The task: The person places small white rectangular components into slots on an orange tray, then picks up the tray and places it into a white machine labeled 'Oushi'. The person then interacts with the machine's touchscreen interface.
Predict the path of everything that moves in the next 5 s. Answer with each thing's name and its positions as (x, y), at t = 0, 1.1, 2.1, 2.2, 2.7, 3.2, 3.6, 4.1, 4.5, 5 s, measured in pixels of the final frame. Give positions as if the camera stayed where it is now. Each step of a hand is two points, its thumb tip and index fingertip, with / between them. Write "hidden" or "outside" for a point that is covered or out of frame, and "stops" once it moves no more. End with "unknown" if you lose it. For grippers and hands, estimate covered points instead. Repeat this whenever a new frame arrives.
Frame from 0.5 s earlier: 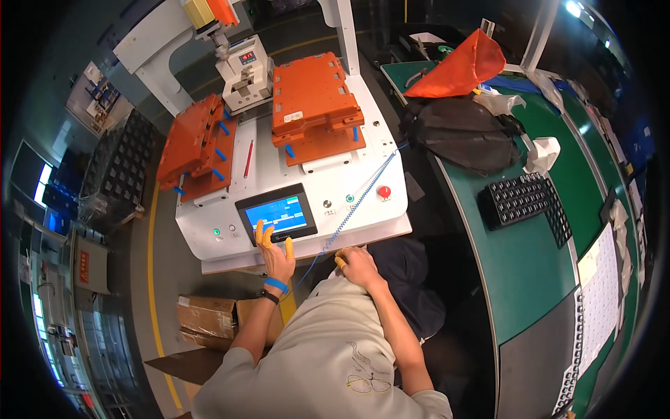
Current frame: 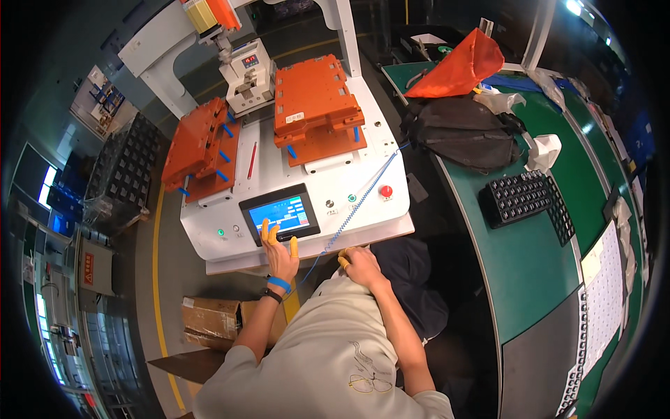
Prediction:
left hand: (294, 239)/(276, 225) (293, 232)/(278, 219) (234, 235)/(217, 234) (235, 234)/(220, 232) (238, 235)/(221, 234) (233, 244)/(216, 243) (241, 226)/(226, 224) (314, 137)/(328, 145) (312, 130)/(325, 145) (272, 101)/(278, 96)

